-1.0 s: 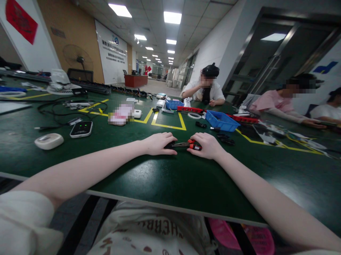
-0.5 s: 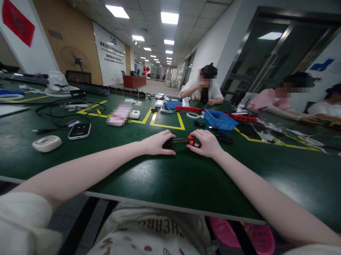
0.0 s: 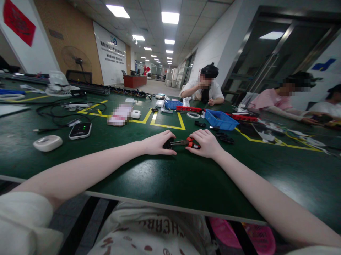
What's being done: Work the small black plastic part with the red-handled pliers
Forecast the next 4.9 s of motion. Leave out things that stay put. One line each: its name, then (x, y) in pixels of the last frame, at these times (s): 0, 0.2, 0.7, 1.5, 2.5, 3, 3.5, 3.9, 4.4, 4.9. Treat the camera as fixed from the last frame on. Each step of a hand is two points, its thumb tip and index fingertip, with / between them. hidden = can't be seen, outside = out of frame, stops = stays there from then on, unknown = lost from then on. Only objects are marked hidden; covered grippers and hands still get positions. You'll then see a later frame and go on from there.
right hand: (186, 147)/(189, 139) (186, 148)/(189, 140) (187, 147)/(190, 139) (190, 144)/(189, 137) (190, 142)/(186, 132) (189, 142)/(187, 132) (189, 143)/(187, 136) stops

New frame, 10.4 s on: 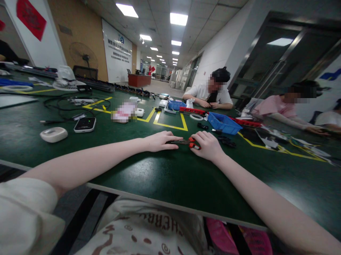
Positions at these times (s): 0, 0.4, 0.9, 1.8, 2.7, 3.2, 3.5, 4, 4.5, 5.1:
left hand: (178, 147)/(183, 138) (177, 147)/(182, 140) (177, 148)/(182, 142) (173, 144)/(171, 142) (172, 146)/(172, 142) (169, 144)/(172, 141) (171, 145)/(172, 143) stops

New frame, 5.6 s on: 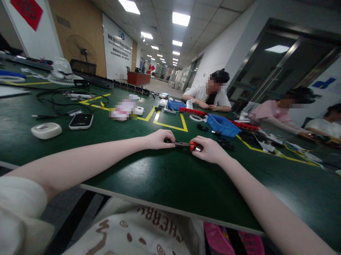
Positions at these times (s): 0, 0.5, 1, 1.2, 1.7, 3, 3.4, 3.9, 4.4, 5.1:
right hand: (194, 150)/(191, 145) (193, 151)/(190, 145) (192, 150)/(189, 145) (191, 150)/(189, 146) (192, 151)/(190, 146) (194, 150)/(191, 145) (194, 151)/(192, 145) (194, 150)/(192, 145) (194, 151)/(191, 145) (185, 153)/(188, 146)

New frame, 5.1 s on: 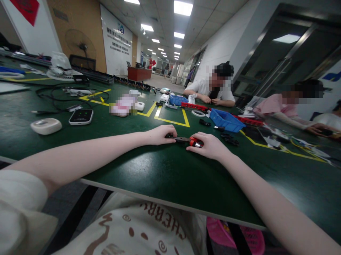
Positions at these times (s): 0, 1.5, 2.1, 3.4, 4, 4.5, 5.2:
red-handled needle-nose pliers: (191, 142) (194, 140) (194, 141) (194, 146) (198, 144) (199, 141) (198, 139)
small black plastic part: (172, 137) (172, 136) (172, 137) (175, 138) (178, 141) (180, 138) (182, 139)
left hand: (175, 141)/(175, 139) (175, 141)/(174, 140) (174, 143)/(175, 140) (177, 142)/(177, 142) (176, 141)/(179, 143) (177, 141)/(183, 140) (179, 140)/(183, 140)
right hand: (187, 148)/(190, 141) (190, 145)/(193, 141) (190, 146)/(194, 143) (193, 148)/(194, 143) (198, 146)/(196, 137) (198, 145)/(197, 134) (198, 142)/(197, 135)

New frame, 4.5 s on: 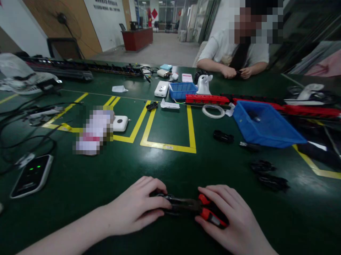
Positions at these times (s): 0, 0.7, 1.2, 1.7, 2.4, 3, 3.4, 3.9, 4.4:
red-handled needle-nose pliers: (200, 208) (198, 197) (200, 201) (205, 201) (212, 194) (215, 192) (220, 197) (210, 208) (208, 209)
small black plastic part: (165, 203) (167, 209) (171, 206) (174, 201) (178, 195) (178, 189) (178, 191) (179, 193) (177, 191)
right hand: (199, 214)/(196, 190) (198, 205)/(198, 188) (203, 220)/(200, 189) (220, 235)/(221, 188) (220, 221)/(225, 183) (228, 214)/(233, 184) (229, 218)/(233, 193) (223, 228)/(223, 197) (220, 231)/(220, 198)

